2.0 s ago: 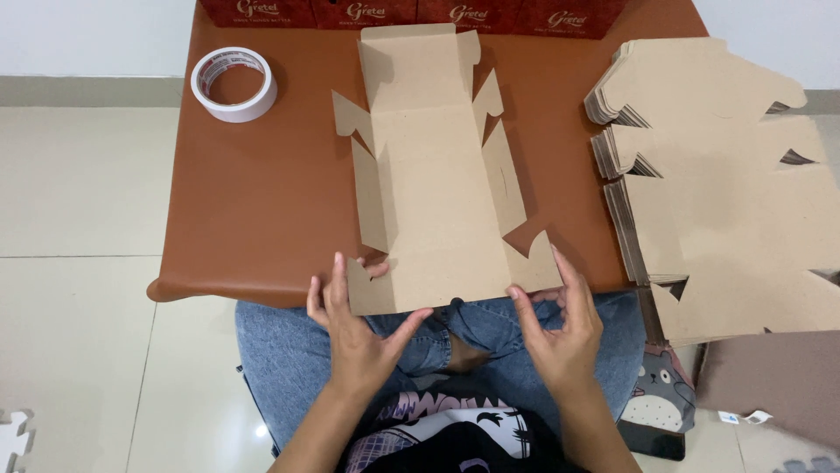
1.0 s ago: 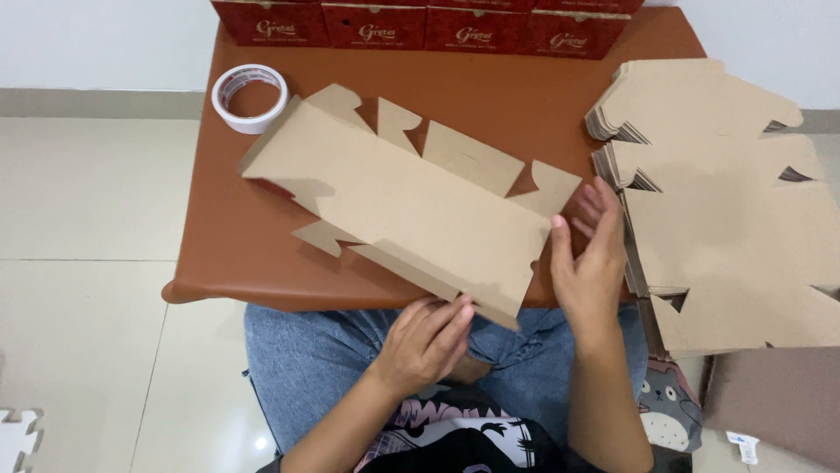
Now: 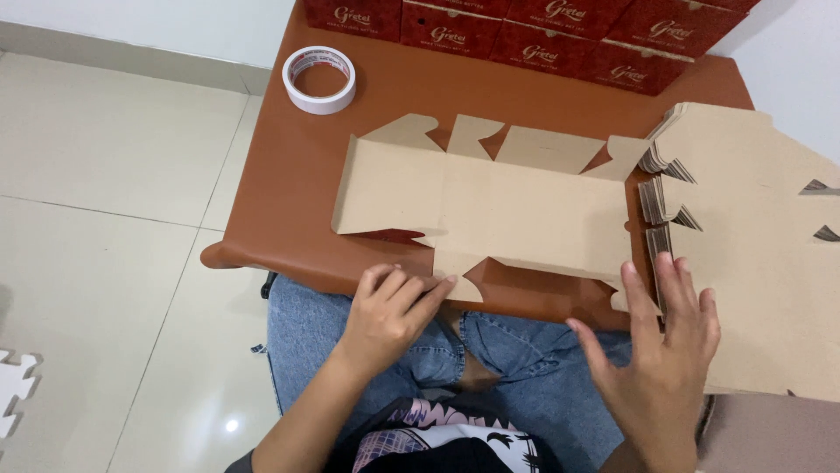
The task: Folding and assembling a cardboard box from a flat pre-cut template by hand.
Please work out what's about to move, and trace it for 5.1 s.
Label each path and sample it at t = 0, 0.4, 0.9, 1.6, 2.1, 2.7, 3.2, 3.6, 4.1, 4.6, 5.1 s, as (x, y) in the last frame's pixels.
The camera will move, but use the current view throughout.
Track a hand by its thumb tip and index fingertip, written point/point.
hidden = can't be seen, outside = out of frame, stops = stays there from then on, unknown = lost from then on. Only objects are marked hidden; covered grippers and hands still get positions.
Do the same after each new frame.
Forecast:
red and kraft cardboard box template: (492, 210) (500, 212) (507, 213) (523, 214) (528, 212) (536, 211) (539, 209) (537, 212) (541, 214) (487, 213) (490, 215)
left hand: (435, 295)/(450, 274) (383, 257)/(317, 213) (404, 238)/(355, 214) (406, 221)/(361, 198) (459, 228)/(458, 142) (504, 270)/(496, 195) (495, 214)/(478, 166) (480, 217)/(460, 174) (481, 257)/(464, 190) (396, 157)/(383, 161) (390, 285)/(429, 225)
right hand: (577, 330)/(628, 265) (453, 313)/(452, 279) (465, 288)/(453, 275) (479, 179)/(499, 122) (465, 201)/(442, 179) (513, 258)/(519, 222) (506, 267)/(517, 225) (505, 269)/(514, 227) (505, 259)/(547, 205) (609, 325)/(586, 284) (536, 331)/(534, 301)

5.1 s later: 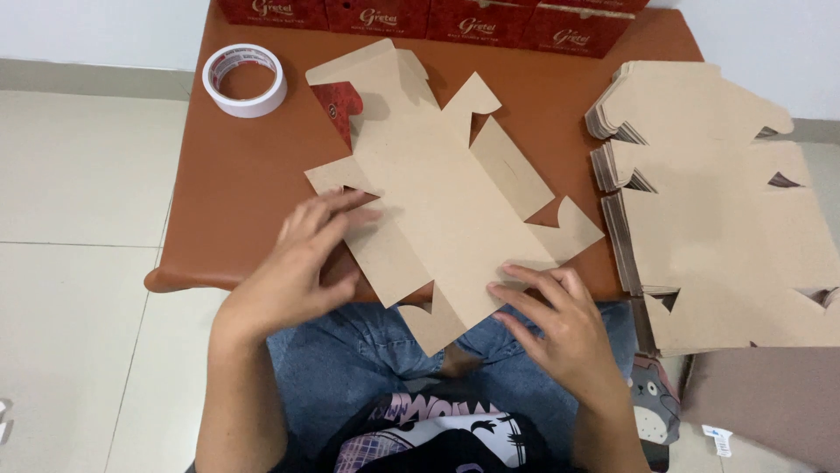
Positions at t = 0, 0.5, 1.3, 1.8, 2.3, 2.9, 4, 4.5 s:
red and kraft cardboard box template: (440, 204) (431, 199) (413, 185) (408, 182) (411, 193) (479, 183) (476, 179) (474, 176)
left hand: (340, 288)/(374, 221) (386, 245)/(388, 240) (434, 238)/(425, 251) (428, 242)/(438, 258) (397, 283)/(422, 284) (388, 221)/(401, 189) (427, 269)/(421, 279) (429, 270)/(421, 280)
right hand: (497, 319)/(492, 288) (490, 317)/(474, 308) (490, 274)/(499, 272) (478, 273)/(475, 263) (546, 248)/(542, 236) (467, 298)/(459, 260) (493, 234)/(496, 243) (489, 242)/(485, 241)

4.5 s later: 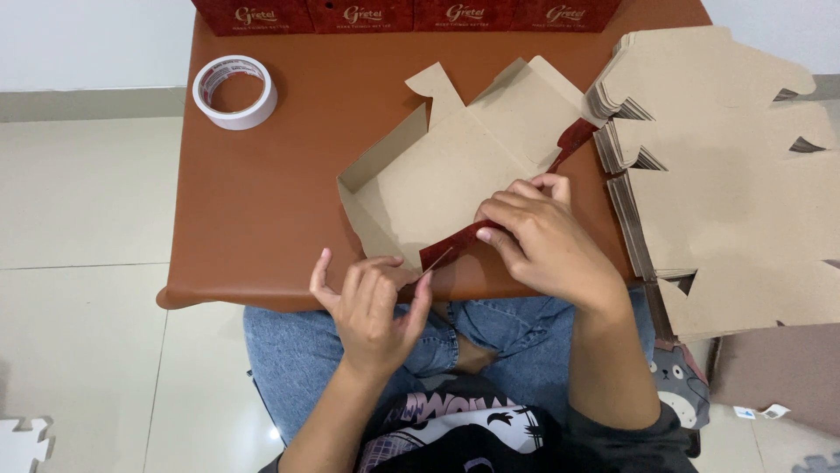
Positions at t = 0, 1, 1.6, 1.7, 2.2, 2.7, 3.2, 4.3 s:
red and kraft cardboard box template: (462, 168) (463, 165) (464, 162) (464, 159) (454, 152) (457, 156) (452, 156) (425, 182)
left hand: (423, 267)/(416, 278) (437, 260)/(437, 258) (450, 250)/(455, 231) (446, 249)/(453, 232) (434, 243)/(440, 232) (430, 245)/(441, 229) (432, 243)/(441, 229) (483, 294)/(477, 269)
right hand: (483, 234)/(480, 233) (477, 229)/(476, 234) (523, 198)/(505, 178) (557, 188)/(536, 159) (549, 203)/(532, 193) (505, 202)/(499, 201) (485, 220)/(468, 224) (517, 241)/(505, 244)

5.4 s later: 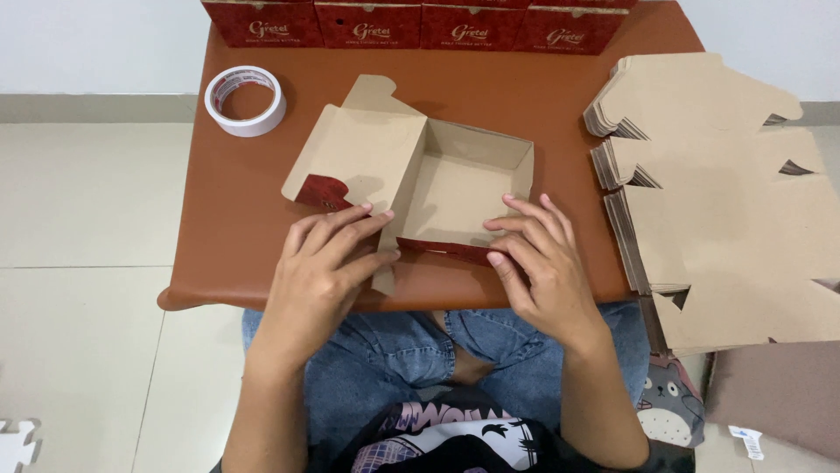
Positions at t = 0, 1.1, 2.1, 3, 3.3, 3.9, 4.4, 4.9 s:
red and kraft cardboard box template: (423, 184) (424, 183) (451, 186) (460, 189) (460, 213) stops
left hand: (375, 275)/(391, 256) (446, 257)/(454, 238) (358, 178)/(354, 131) (392, 159)/(398, 128) (380, 184)/(407, 138) (396, 253)/(417, 208) (417, 270)/(427, 235) (419, 278)/(432, 253)
right hand: (490, 255)/(488, 257) (453, 272)/(469, 264) (564, 171)/(563, 131) (579, 141)/(537, 122) (528, 178)/(527, 138) (529, 243)/(516, 198) (517, 266)/(515, 237) (522, 259)/(514, 239)

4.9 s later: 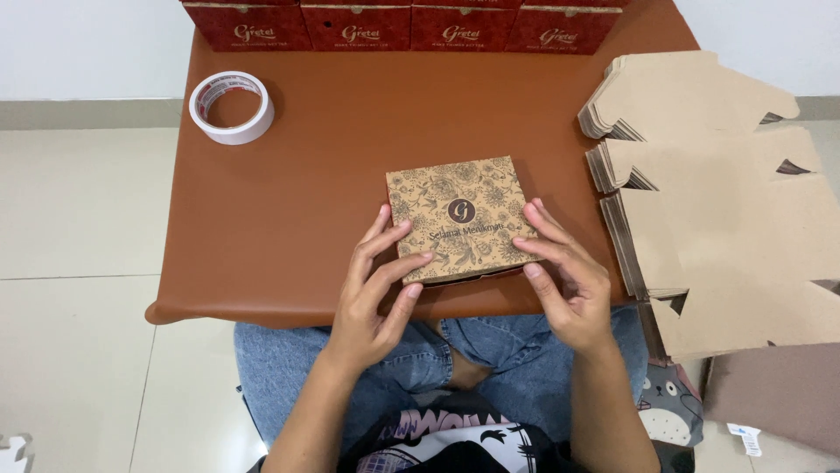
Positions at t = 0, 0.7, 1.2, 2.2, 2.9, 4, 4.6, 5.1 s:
red and kraft cardboard box template: (462, 219) (457, 219) (446, 198) (511, 176) (696, 2) outside (662, 26) (662, 26)
left hand: (420, 282)/(432, 256) (419, 282)/(411, 274) (413, 269)/(357, 215) (443, 244)/(424, 190) (647, 71)/outside (645, 69)/outside (628, 289)/(644, 230) (605, 315)/(634, 258)
right hand: (524, 260)/(514, 240) (519, 259)/(510, 243) (505, 264)/(525, 204) (532, 263)/(588, 183) (718, 56)/outside (689, 37)/outside (640, 281)/(658, 232) (607, 307)/(639, 252)

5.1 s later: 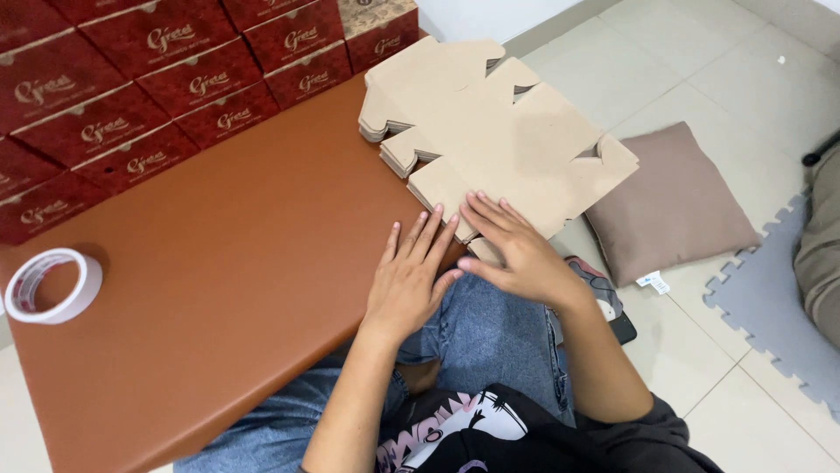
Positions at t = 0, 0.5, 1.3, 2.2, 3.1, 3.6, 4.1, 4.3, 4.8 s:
red and kraft cardboard box template: (496, 147) (502, 143) (473, 168) (274, 259) (269, 251) (274, 247) (272, 243) (273, 245) (305, 292)
left hand: (464, 274)/(457, 217) (468, 277)/(463, 216) (467, 290)/(488, 247) (231, 396)/(222, 380) (219, 350)/(194, 337) (326, 366)/(285, 327) (290, 352)/(252, 310) (278, 363)/(212, 326) (244, 434)/(249, 394)
right hand: (460, 267)/(461, 209) (498, 286)/(487, 234) (476, 275)/(470, 265) (373, 309)/(359, 291) (371, 277)/(360, 249) (351, 327)/(337, 288) (326, 331)/(324, 276) (360, 294)/(359, 246) (448, 311)/(401, 295)

